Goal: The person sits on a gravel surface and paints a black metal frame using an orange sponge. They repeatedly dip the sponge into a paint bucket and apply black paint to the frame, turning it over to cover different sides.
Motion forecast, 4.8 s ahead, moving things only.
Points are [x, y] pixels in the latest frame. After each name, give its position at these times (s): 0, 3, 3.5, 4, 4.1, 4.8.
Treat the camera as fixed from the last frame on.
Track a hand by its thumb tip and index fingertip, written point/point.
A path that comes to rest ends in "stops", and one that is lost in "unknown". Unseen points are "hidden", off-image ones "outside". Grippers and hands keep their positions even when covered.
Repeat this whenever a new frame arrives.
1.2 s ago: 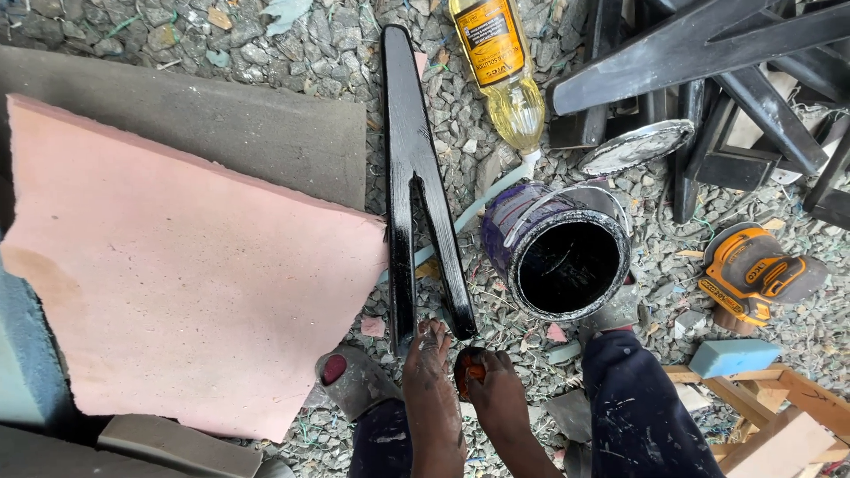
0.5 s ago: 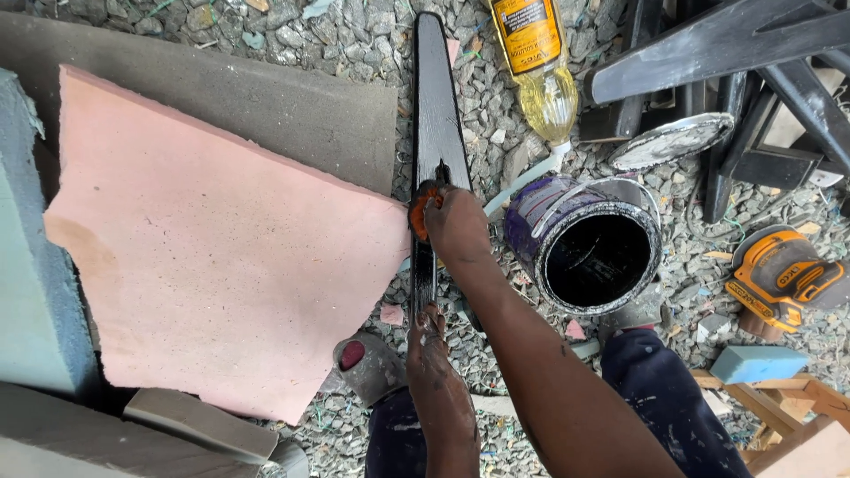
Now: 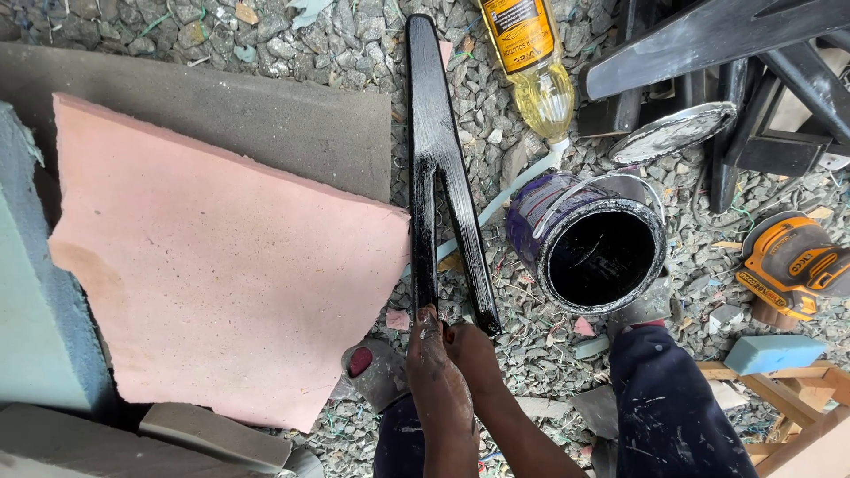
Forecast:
orange sponge applicator with black pad: [449, 340] [465, 126] [501, 268] [508, 332] [516, 350] [586, 333]
purple bucket of black paint: [590, 244] [590, 244] [590, 244] [590, 244] [590, 244] [591, 219]
left hand: [430, 325]/[442, 307] [387, 262]/[383, 226] [416, 251]/[417, 218] [461, 310]/[459, 268] [479, 360]/[467, 317] [536, 255]/[511, 222]
right hand: [442, 340]/[455, 351] [467, 124]/[471, 116] [504, 272]/[523, 261] [514, 337]/[532, 325] [523, 347]/[534, 338] [613, 318]/[597, 301]

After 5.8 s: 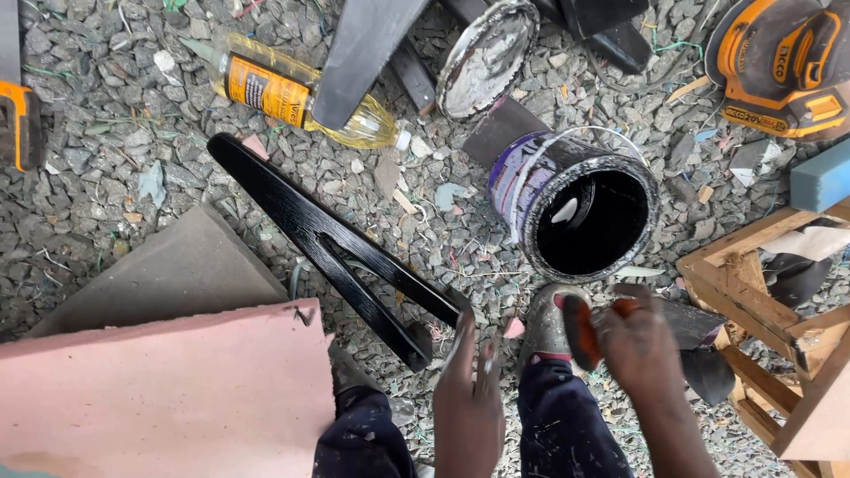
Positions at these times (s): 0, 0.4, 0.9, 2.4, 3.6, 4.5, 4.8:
orange sponge applicator with black pad: [586, 331] [357, 225] [408, 252] [578, 257] [571, 268] [483, 290] [343, 288]
left hand: [490, 355]/[470, 318] [418, 368]/[406, 342] [404, 363]/[401, 348] [518, 390]/[515, 333] [496, 306]/[508, 281] [404, 335]/[418, 310] [269, 353]/[298, 325]
right hand: [598, 307]/[605, 306] [354, 211]/[359, 214] [400, 252]/[409, 253] [579, 266]/[603, 236] [589, 247]/[571, 241] [512, 286]/[495, 268] [358, 288]/[348, 282]

